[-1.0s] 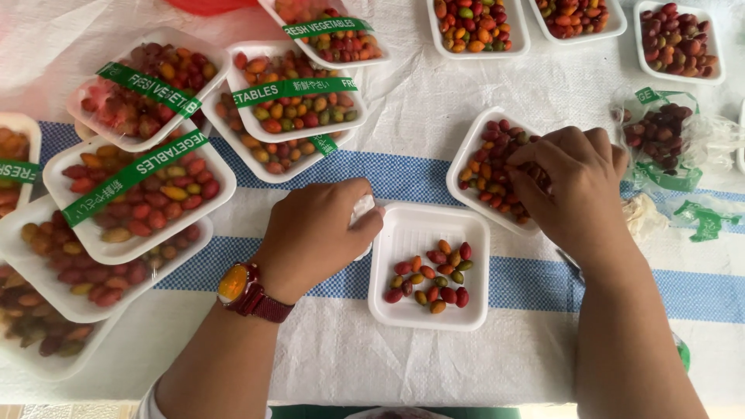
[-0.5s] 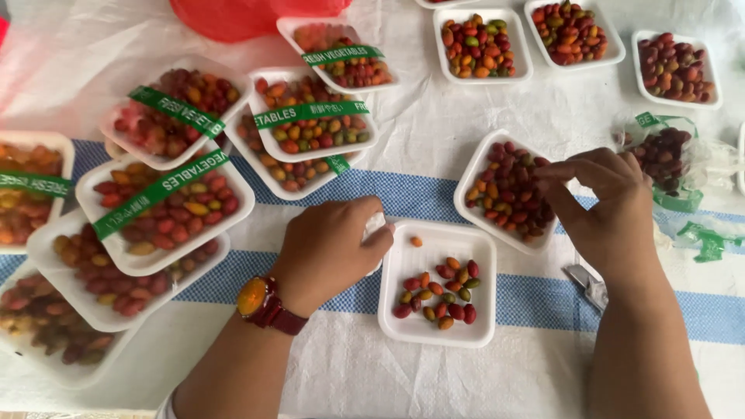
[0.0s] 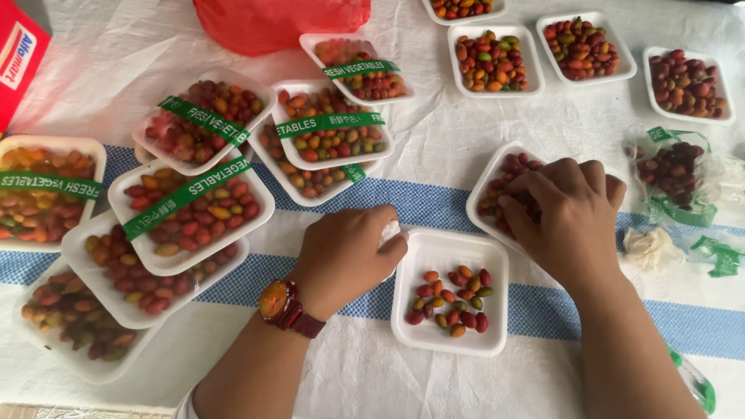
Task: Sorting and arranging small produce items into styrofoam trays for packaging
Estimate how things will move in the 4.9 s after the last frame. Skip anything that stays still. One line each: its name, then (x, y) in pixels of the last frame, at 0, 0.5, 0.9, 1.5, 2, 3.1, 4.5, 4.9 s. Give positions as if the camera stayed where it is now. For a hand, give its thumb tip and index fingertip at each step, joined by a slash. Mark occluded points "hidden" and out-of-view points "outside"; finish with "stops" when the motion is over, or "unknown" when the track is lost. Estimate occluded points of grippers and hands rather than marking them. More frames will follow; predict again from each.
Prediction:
crumpled white tissue: (390, 233) (393, 231) (393, 232) (393, 230) (396, 230) (418, 234) (419, 239) (421, 245)
left hand: (398, 237)/(377, 243) (402, 237)/(379, 241) (403, 236)/(381, 242) (402, 237)/(383, 238) (407, 237)/(389, 232) (409, 200)/(410, 230) (415, 198)/(414, 224) (419, 207)/(414, 230)
right hand: (509, 203)/(521, 191) (500, 219)/(509, 196) (505, 204)/(495, 194) (505, 205)/(505, 196) (494, 211)/(498, 201) (467, 216)/(474, 210) (572, 189)/(553, 175) (558, 195)/(539, 176)

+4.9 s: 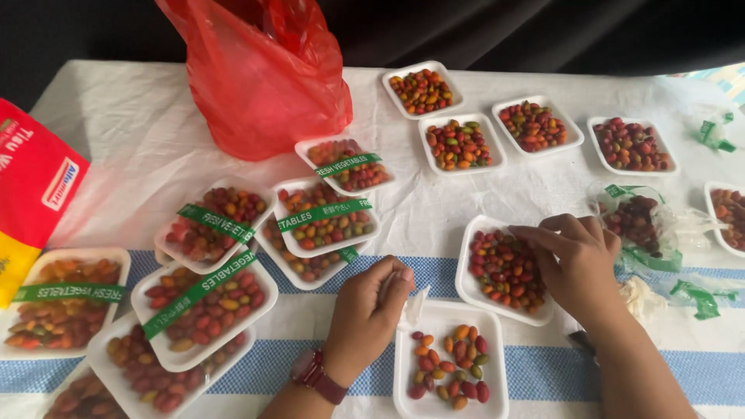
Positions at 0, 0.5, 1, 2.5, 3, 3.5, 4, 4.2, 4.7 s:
crumpled white tissue: (413, 308) (413, 309) (417, 288) (391, 258) (390, 261) (387, 260) (387, 277) stops
left hand: (407, 274)/(406, 294) (407, 273)/(409, 292) (397, 277)/(409, 260) (388, 256)/(390, 250) (385, 255)/(389, 248) (384, 255)/(388, 251) (408, 266)/(397, 275) (413, 268)/(401, 280) (414, 266)/(402, 276)
right hand: (538, 245)/(517, 231) (550, 243)/(540, 239) (451, 320)/(445, 287) (487, 238)/(485, 241) (494, 241)/(487, 237) (502, 287)/(496, 290) (484, 266)/(483, 251) (479, 277)/(480, 253) (494, 262)/(493, 248)

